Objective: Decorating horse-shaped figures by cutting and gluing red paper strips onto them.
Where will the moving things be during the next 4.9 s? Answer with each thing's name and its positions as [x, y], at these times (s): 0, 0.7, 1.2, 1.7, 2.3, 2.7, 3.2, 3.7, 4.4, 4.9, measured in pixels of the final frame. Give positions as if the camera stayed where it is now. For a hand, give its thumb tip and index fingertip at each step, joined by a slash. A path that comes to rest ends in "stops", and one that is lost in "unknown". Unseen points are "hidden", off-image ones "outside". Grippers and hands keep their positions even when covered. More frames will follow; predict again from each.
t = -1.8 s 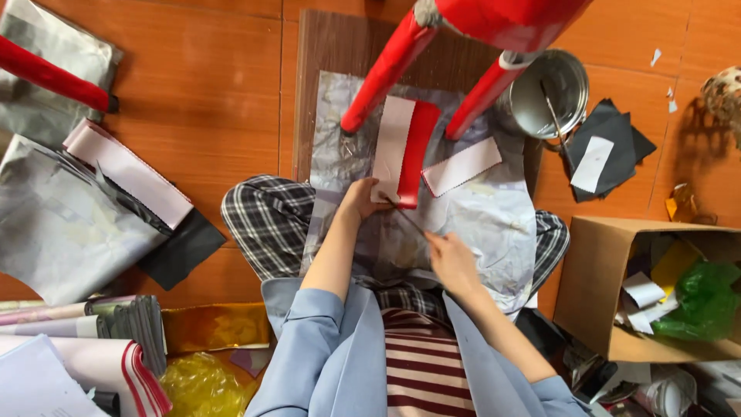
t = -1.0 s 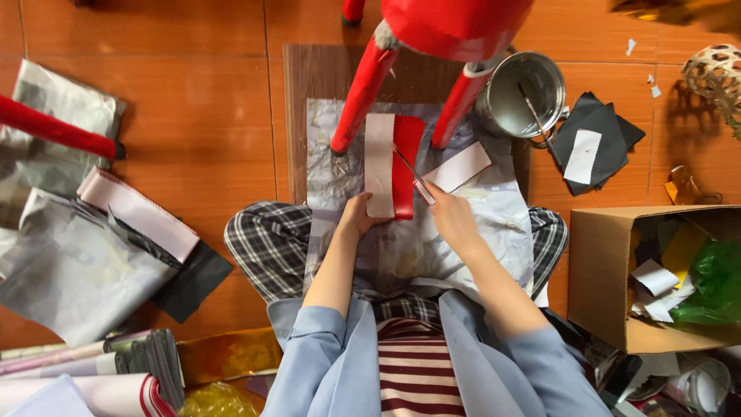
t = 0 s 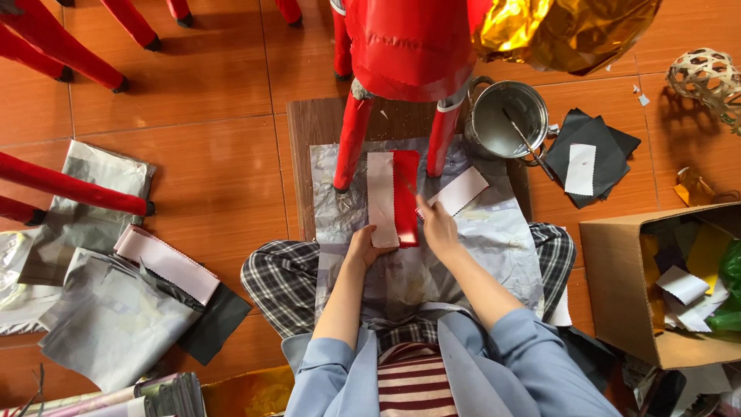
red paper horse figure: [409, 56] [409, 56] [409, 56] [409, 56] [409, 56] [409, 56] outside outside outside outside
red paper strip with white back: [382, 198] [380, 199] [396, 188] [414, 181] outside outside outside outside outside outside
thin glue brush: [411, 192] [423, 195] hidden hidden hidden hidden hidden hidden [562, 169] [562, 169]
left hand: [375, 223]/[371, 227] [374, 223]/[373, 224] [378, 187]/[391, 188] [354, 175]/[369, 122] outside outside outside outside outside outside
right hand: [428, 215]/[415, 197] [443, 222]/[433, 208] [473, 175]/[480, 143] [529, 199]/[525, 194] outside outside outside outside outside outside

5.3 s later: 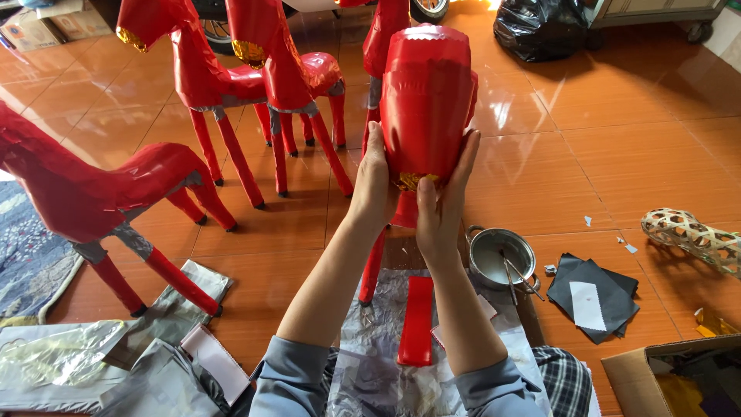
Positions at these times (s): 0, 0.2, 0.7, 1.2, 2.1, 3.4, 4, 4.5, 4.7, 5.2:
red paper horse figure: [421, 156] [421, 157] [423, 158] [420, 158] [419, 157] [414, 173] [361, 170] [356, 235] [356, 246] [350, 250]
red paper strip with white back: [420, 151] [420, 151] [421, 152] [421, 152] [419, 153] [412, 167] hidden hidden hidden hidden
left hand: [375, 121]/[394, 114] [377, 122]/[396, 117] [373, 119]/[400, 119] [378, 120]/[406, 127] [424, 198]/[420, 171] [442, 240]/[428, 222] [364, 214]/[334, 205] [269, 266]/[288, 261] [278, 280]/[289, 274] [308, 325]/[289, 305]
right hand: [425, 176]/[474, 134] [426, 176]/[473, 135] [457, 173]/[476, 129] [470, 150]/[467, 114] [428, 199]/[422, 200] [503, 312]/[492, 311] [470, 313]/[461, 310] [391, 303]/[398, 292] [389, 304]/[397, 297] [384, 310]/[389, 301]

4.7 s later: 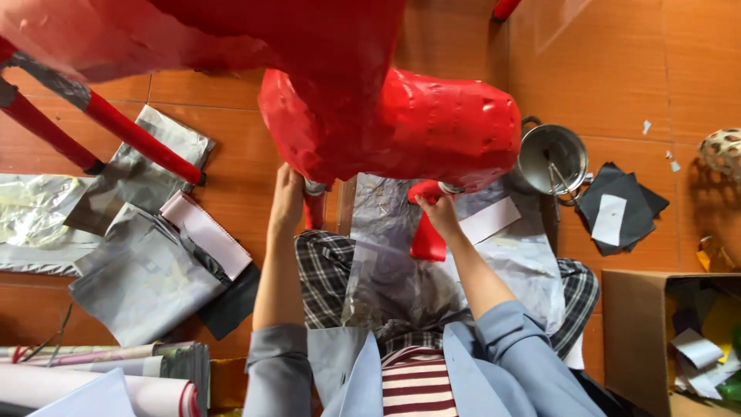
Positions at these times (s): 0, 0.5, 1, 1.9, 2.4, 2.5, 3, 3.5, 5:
red paper horse figure: [388, 122] [375, 125] [428, 50] [348, 166] [344, 178] [338, 182] [333, 168] stops
stack of printed white sheets: [90, 400] [90, 400] [90, 400] [90, 400] [90, 400] [90, 400] outside outside outside
left hand: [296, 163]/[308, 155] [328, 216]/[303, 190] [311, 215]/[292, 177] [219, 205]/[231, 219] [158, 336]/[162, 334] [167, 354]/[173, 357] outside outside [425, 319]/[432, 295]
right hand: [415, 196]/[423, 189] [406, 200]/[412, 191] [407, 226]/[417, 205] [397, 281]/[386, 281] [395, 292]/[397, 293] [391, 293]/[382, 296] [450, 234]/[434, 229] [436, 270]/[420, 255] unknown

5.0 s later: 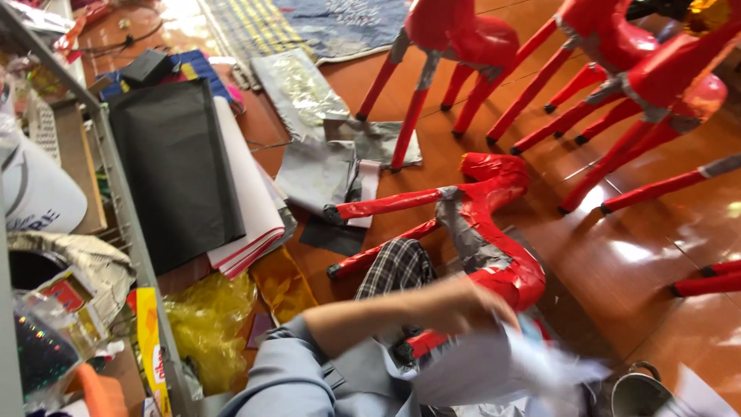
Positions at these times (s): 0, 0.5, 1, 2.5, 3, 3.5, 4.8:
stack of printed white sheets: [504, 368] [178, 143] [249, 175] stops
piece of white paper: hidden hidden [516, 368] [497, 372] outside [493, 349] [495, 360]
left hand: [486, 343]/[516, 327] [215, 194]/[191, 196] [452, 261]/[463, 245] [501, 324]/[511, 330] [561, 387]/[569, 401] [507, 302]/[508, 311] [511, 363]/[541, 364]

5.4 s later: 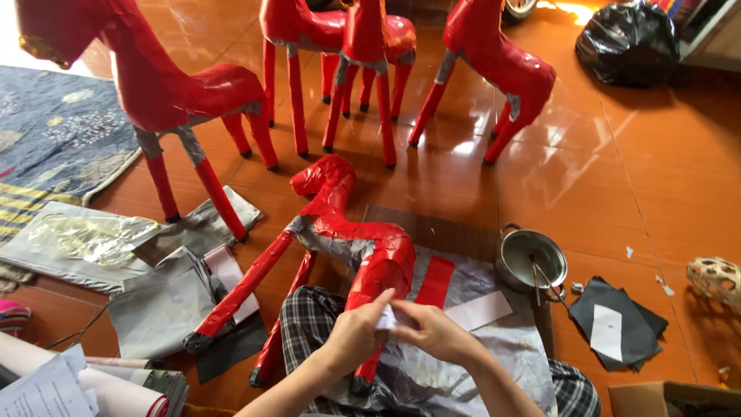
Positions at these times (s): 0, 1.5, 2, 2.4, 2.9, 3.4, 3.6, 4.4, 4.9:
red paper horse figure: [347, 237] [346, 241] [379, 230] [388, 240] [385, 239] [384, 240] [383, 239] [380, 245] [410, 265]
piece of white paper: [387, 317] [325, 315] [325, 311] [372, 304] [427, 296] hidden hidden hidden hidden
left hand: [386, 324]/[392, 292] [329, 306]/[329, 326] [331, 306]/[328, 306] [351, 315]/[353, 312] [428, 300]/[424, 291] [425, 300]/[424, 292] [426, 304]/[426, 304] [363, 261]/[360, 254] [382, 290]/[380, 275]
right hand: [388, 330]/[392, 323] [358, 352]/[331, 335] [484, 281]/[489, 253] [505, 308]/[506, 284] [492, 308]/[496, 285] [491, 313]/[498, 287] [489, 312]/[497, 288] [488, 318]/[489, 290] [551, 292]/[542, 268]

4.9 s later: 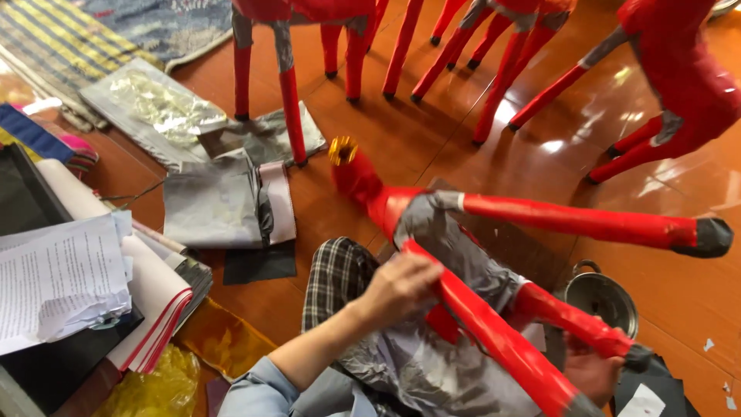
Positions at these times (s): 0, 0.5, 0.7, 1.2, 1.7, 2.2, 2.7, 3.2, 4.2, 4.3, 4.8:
red paper horse figure: [457, 255] [448, 274] [442, 271] [445, 272] [449, 274] [445, 270] stops
left hand: [434, 286]/[438, 269] [319, 177]/[316, 157] [321, 174]/[325, 163] [328, 166]/[335, 159] [328, 170]/[328, 164] [332, 174]/[335, 171] [332, 174]/[338, 170] [327, 173]/[334, 172] stops
right hand: [617, 362]/[615, 329] [614, 368]/[591, 326] [612, 370]/[588, 329] [612, 370]/[610, 334] [612, 374]/[592, 334] [606, 373]/[592, 330] [605, 377]/[606, 340] stops

